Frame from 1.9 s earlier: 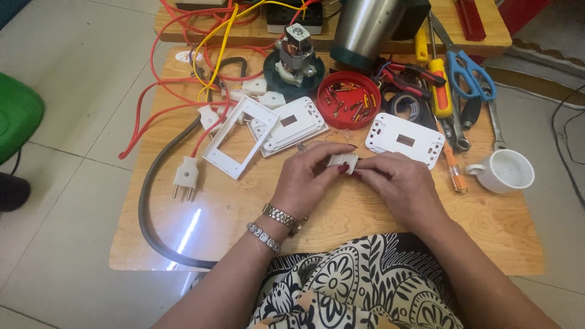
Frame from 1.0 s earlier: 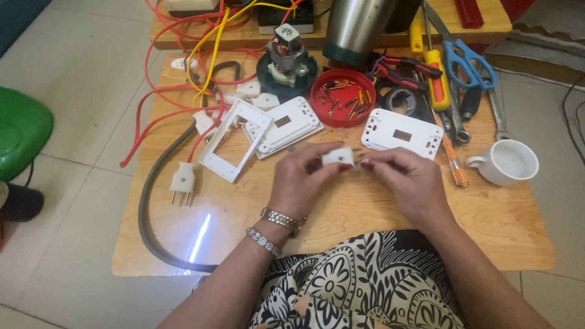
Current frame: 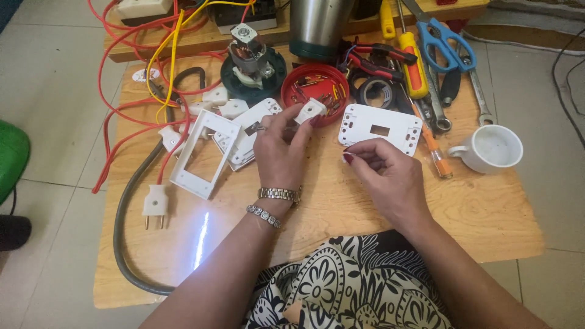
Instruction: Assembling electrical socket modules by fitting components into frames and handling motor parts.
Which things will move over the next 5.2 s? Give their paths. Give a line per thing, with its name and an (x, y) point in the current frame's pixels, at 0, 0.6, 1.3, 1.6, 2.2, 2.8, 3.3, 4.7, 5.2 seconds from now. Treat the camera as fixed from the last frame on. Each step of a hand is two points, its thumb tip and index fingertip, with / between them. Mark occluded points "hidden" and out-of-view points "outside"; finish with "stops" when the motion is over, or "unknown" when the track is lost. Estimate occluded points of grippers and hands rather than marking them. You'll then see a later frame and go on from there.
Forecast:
white two-pin plug: (311, 111) (390, 112) (372, 112) stops
white rectangular socket frame: (205, 154) (205, 154) (205, 154) (205, 154) (193, 160) (212, 151) (315, 186) (290, 194) (308, 177)
left hand: (310, 123)/(301, 107) (380, 122)/(380, 103) (278, 154)/(275, 131) (252, 152)/(248, 127) (240, 155)/(227, 130) (231, 140)/(230, 126) (307, 151)/(312, 136) (311, 220)/(280, 175) (322, 200)/(283, 144)
right hand: (351, 160)/(348, 153) (359, 161)/(356, 156) (357, 160)/(347, 152) (354, 161)/(346, 155) (341, 163)/(337, 158) (354, 160)/(351, 153) (365, 156)/(352, 140) (286, 176)/(285, 176) (317, 166)/(315, 163)

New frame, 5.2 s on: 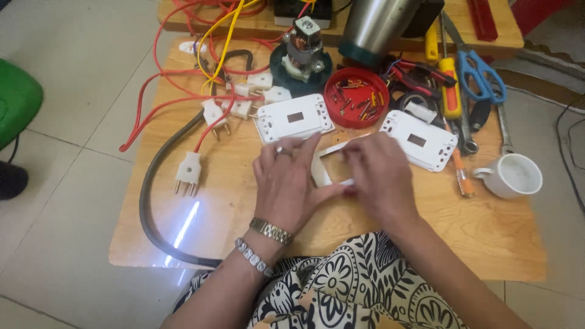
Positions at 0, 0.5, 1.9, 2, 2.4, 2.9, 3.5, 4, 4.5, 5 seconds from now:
steel and green motor housing: (377, 26) (377, 26) (348, 59) (354, 59) (350, 43) stops
large white cotton wad: hidden hidden (344, 67) (354, 80) (344, 83) (351, 105) (337, 122) (330, 125) (311, 109) (328, 98)
left hand: (350, 188)/(319, 131) (359, 123)/(346, 84) (335, 90)/(332, 85) (338, 98)/(335, 97) (322, 113)/(314, 107) (316, 130)/(323, 119) (339, 126)/(329, 118) (328, 134)/(329, 106) (295, 117)/(289, 110) (310, 109)/(306, 90)
right hand: (348, 157)/(347, 153) (380, 76)/(406, 21) (374, 117)/(376, 88) (382, 108)/(382, 84) (410, 101)/(397, 93) (371, 99)/(368, 92) (360, 119)/(350, 107) (352, 119)/(350, 108) (444, 90)/(439, 81) (412, 106)/(419, 89)

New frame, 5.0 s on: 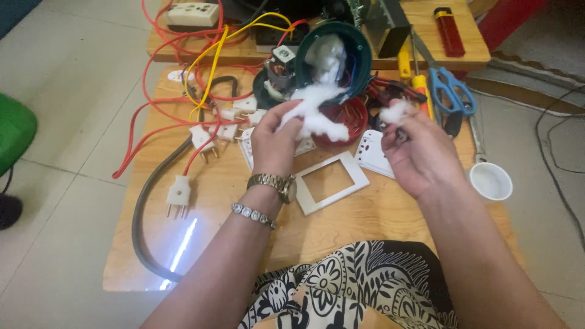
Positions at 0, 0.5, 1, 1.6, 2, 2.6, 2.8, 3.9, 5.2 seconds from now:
large white cotton wad: (315, 111) (334, 64) stops
small white cotton tuft: (395, 112) (392, 112) (379, 112) (360, 121) (346, 129) (335, 124) (332, 121) (340, 147) (351, 145)
left hand: (299, 122)/(296, 105) (321, 82)/(319, 67) (346, 89)/(324, 71) (356, 160)/(351, 129) (335, 148)/(334, 135) (319, 133)/(316, 132) (319, 128)/(310, 111) (304, 183)/(291, 161) (313, 191)/(302, 170)
right hand: (392, 118)/(398, 103) (398, 117)/(396, 99) (386, 110)/(380, 96) (364, 128)/(363, 102) (351, 136)/(345, 110) (350, 128)/(348, 121) (345, 126)/(342, 118) (350, 151)/(345, 145) (361, 148)/(360, 145)

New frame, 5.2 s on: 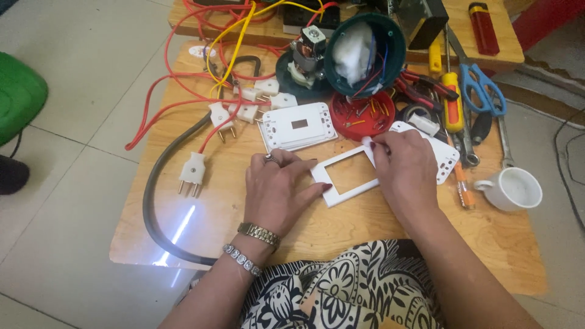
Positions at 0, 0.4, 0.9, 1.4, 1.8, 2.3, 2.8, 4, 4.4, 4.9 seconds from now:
white rectangular socket frame: (351, 174) (352, 175) (360, 187) (338, 155) (345, 166) (345, 169) (346, 164) (350, 162) stops
small white cotton tuft: (367, 142) (368, 140) (372, 142) (391, 118) (343, 123) (331, 133) (340, 118) (382, 122) (347, 126) (332, 136)
left hand: (325, 187)/(314, 164) (331, 165)/(323, 161) (358, 176)/(347, 162) (331, 142)/(326, 134) (334, 150)/(333, 130) (334, 151)/(331, 132) (331, 150)/(330, 131) (332, 154)/(324, 135) (341, 163)/(329, 129) (338, 162)/(323, 134)
right hand: (377, 146)/(376, 143) (379, 145)/(377, 141) (384, 150)/(379, 143) (398, 127)/(399, 112) (350, 135)/(350, 126) (334, 138)/(332, 132) (354, 124)/(350, 118) (402, 122)/(391, 127) (357, 136)/(352, 128) (339, 143)/(336, 134)

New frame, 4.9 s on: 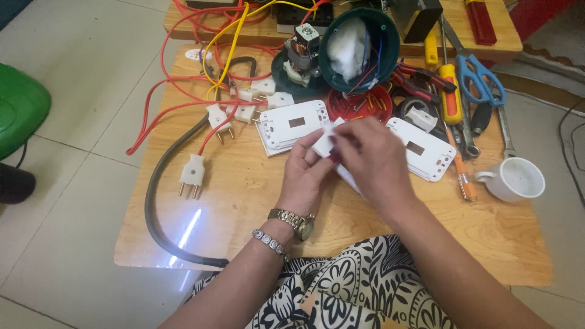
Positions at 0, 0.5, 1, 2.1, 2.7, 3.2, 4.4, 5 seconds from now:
white rectangular socket frame: (351, 162) (362, 166) (363, 160) (346, 146) (344, 149) (342, 145) (345, 153) (352, 155)
small white cotton tuft: (329, 133) (340, 124) (336, 126) (382, 117) (368, 121) (377, 119) (337, 128) (326, 128)
left hand: (337, 159)/(321, 132) (341, 165)/(327, 128) (340, 151)/(339, 141) (321, 142)/(313, 133) (322, 143)/(317, 122) (318, 142)/(313, 120) (327, 148)/(317, 123) (329, 158)/(326, 130)
right hand: (337, 141)/(333, 132) (348, 135)/(351, 123) (346, 132)/(341, 124) (385, 123)/(390, 113) (376, 128)/(374, 121) (385, 128)/(382, 121) (346, 132)/(342, 126) (336, 131)/(332, 129)

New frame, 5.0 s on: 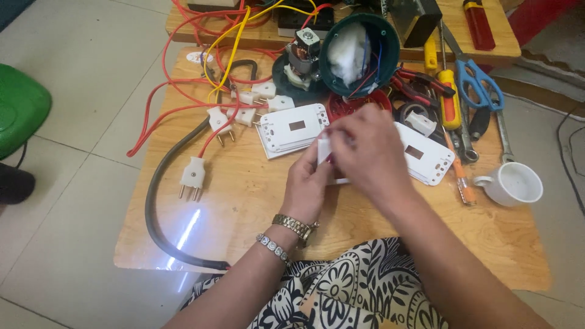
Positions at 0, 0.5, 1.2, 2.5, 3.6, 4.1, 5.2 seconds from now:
white rectangular socket frame: (352, 158) (349, 157) (354, 150) (342, 164) (345, 164) stops
small white cotton tuft: (326, 131) (381, 130) (382, 116) (328, 136) (354, 121) (344, 121) (331, 122)
left hand: (329, 161)/(326, 133) (328, 151)/(328, 130) (334, 149)/(342, 132) (327, 152)/(329, 133) (333, 151)/(336, 131) (336, 157)/(335, 134) (332, 154)/(335, 141)
right hand: (336, 134)/(332, 132) (389, 134)/(388, 129) (380, 121)/(380, 107) (335, 143)/(333, 139) (360, 130)/(360, 125) (349, 129)/(350, 123) (344, 123)/(338, 120)

